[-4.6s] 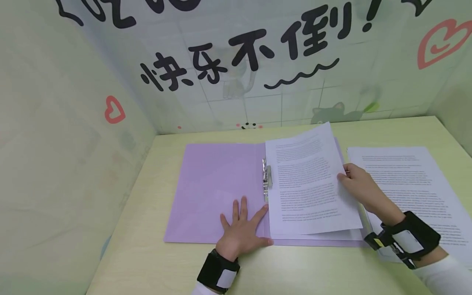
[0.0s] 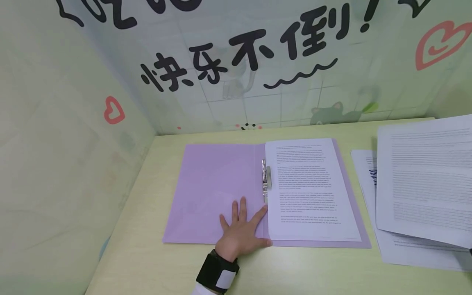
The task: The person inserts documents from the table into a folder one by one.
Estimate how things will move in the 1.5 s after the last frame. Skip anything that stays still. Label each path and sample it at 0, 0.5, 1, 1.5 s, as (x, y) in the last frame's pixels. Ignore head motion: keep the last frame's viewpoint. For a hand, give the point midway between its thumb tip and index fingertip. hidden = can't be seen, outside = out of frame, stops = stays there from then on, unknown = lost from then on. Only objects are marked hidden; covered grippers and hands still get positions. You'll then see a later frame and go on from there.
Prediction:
printed text sheet: hidden hidden (385, 150) (336, 166)

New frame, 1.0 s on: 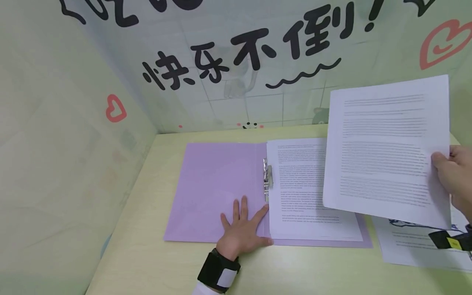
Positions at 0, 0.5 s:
printed text sheet: (387, 152) (338, 167)
right hand: (421, 150) (369, 159)

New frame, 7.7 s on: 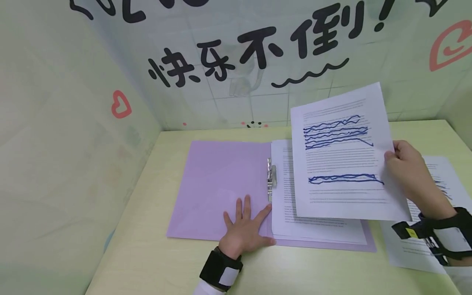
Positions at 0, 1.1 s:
sheet with two blue scribbled sections: (344, 156) (313, 185)
right hand: (378, 147) (337, 169)

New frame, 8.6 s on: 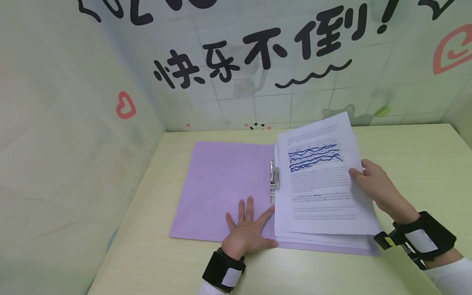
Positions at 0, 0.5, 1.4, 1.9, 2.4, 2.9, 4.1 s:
sheet with one blue scribbled section: (322, 179) (318, 188) (318, 192) stops
right hand: (344, 165) (334, 172) (321, 169) (279, 167) (264, 168) (267, 164) (277, 178)

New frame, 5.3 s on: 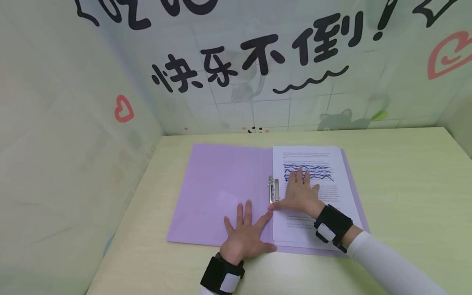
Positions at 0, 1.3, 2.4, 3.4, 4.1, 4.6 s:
purple folder: (267, 198) (267, 198) (268, 199) hidden (305, 191) (316, 195)

